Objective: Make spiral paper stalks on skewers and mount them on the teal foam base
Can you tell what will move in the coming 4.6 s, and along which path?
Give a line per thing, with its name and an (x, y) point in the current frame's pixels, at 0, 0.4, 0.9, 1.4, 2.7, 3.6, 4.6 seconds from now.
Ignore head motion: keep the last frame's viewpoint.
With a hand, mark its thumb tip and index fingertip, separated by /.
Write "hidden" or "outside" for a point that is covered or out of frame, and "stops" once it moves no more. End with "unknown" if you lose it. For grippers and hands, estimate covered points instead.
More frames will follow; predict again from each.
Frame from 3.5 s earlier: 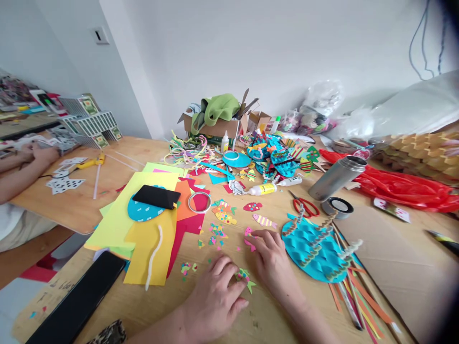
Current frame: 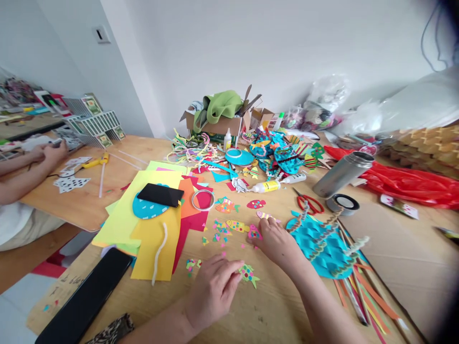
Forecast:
bright pink paper fish: (254, 234) (254, 234) (254, 234) (254, 234) (278, 268) (281, 285) (281, 285)
left hand: (236, 274)/(246, 266) (237, 275)/(246, 265) (238, 275)/(248, 265) (238, 276)/(249, 268) (237, 274)/(247, 266) (238, 273)/(247, 267) (234, 272)/(246, 279)
right hand: (253, 236)/(259, 230) (256, 235)/(260, 230) (247, 217)/(246, 214) (252, 232)/(256, 224) (289, 273)/(281, 274) (255, 278)/(249, 271) (259, 280)/(247, 280)

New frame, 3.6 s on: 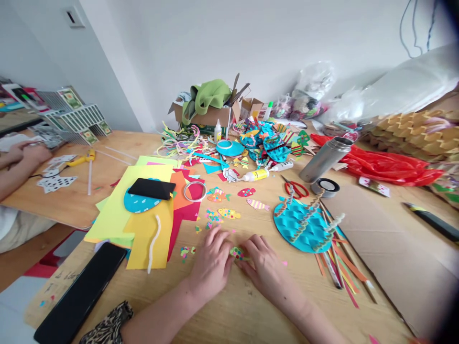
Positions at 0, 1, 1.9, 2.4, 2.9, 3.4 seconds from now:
yellow paper fish: (228, 213) (228, 213) (224, 213) (235, 226) (250, 242) (253, 242)
left hand: (229, 255)/(237, 249) (225, 254)/(236, 259) (220, 265)/(235, 266) stops
right hand: (244, 259)/(240, 253) (248, 259)/(237, 261) (233, 216)/(231, 212) (255, 230)/(247, 232) (263, 241)/(251, 239) (254, 204)/(252, 204)

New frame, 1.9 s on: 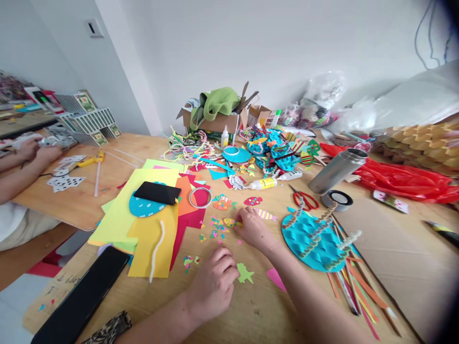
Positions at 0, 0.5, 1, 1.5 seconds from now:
yellow paper fish: (230, 223) (242, 237) (257, 256) (261, 257)
right hand: (240, 226)/(237, 222) (263, 243)/(255, 245) (271, 256)/(258, 252) (261, 214)/(259, 214)

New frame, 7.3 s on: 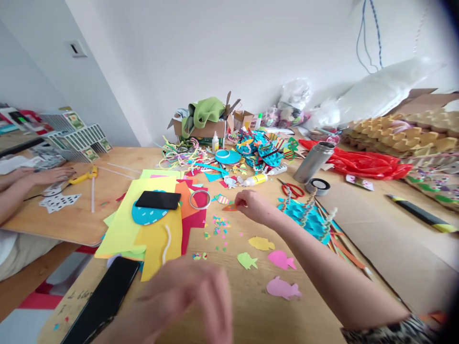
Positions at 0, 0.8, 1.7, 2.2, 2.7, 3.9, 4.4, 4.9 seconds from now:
orange paper fish: (230, 207) (250, 221) (250, 225) (249, 227) stops
dark green paper fish: (222, 200) (222, 200) (222, 200) (222, 200) (222, 200) (234, 206) (226, 246) (230, 246)
left hand: (228, 315)/(234, 297) (221, 242)/(224, 226) (226, 258)/(228, 229) (246, 289)/(246, 255) (251, 297)/(250, 264) (249, 298)/(249, 270) (247, 293)/(236, 288) unknown
right hand: (240, 206)/(237, 208) (261, 222)/(258, 225) (261, 224)/(258, 228) (262, 230)/(253, 230) (235, 207)/(232, 207) (241, 208)/(237, 204) (240, 252)/(240, 256) (244, 222)/(239, 222)

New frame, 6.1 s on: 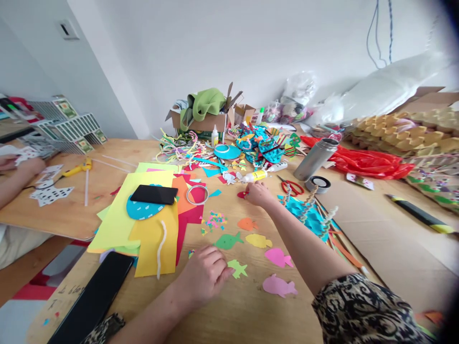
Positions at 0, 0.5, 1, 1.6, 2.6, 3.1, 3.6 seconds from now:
red paper fish: (243, 194) (242, 195) (216, 242) (225, 254) (287, 245) (275, 244) (271, 261)
left hand: (230, 269)/(228, 273) (229, 266)/(230, 270) (212, 236)/(209, 240) (217, 241)/(217, 250) (241, 249)/(245, 246) (237, 269)/(253, 269) (230, 274)/(246, 271)
right hand: (244, 193)/(246, 188) (236, 198)/(239, 194) (219, 242)/(220, 239) (231, 250)/(237, 251) (295, 243)/(289, 243) (283, 240)/(276, 237) (273, 256)/(272, 245)

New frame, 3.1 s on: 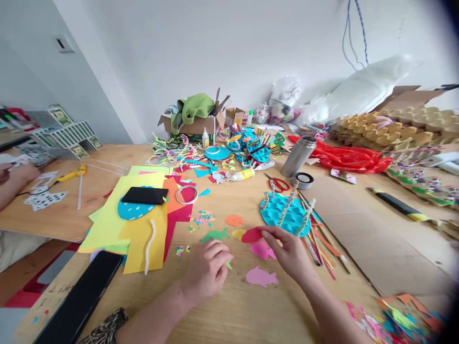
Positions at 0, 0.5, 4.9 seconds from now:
red paper fish: (252, 235) (249, 252) (232, 255)
thin white tape roll: (186, 194) (186, 194) (200, 211)
red-handled scissors: (277, 183) (277, 183) (284, 150)
left hand: (221, 262)/(235, 261) (215, 267)/(230, 264) (201, 227)/(207, 223)
right hand: (263, 232)/(258, 231) (254, 247)/(254, 238) (286, 155)/(302, 164)

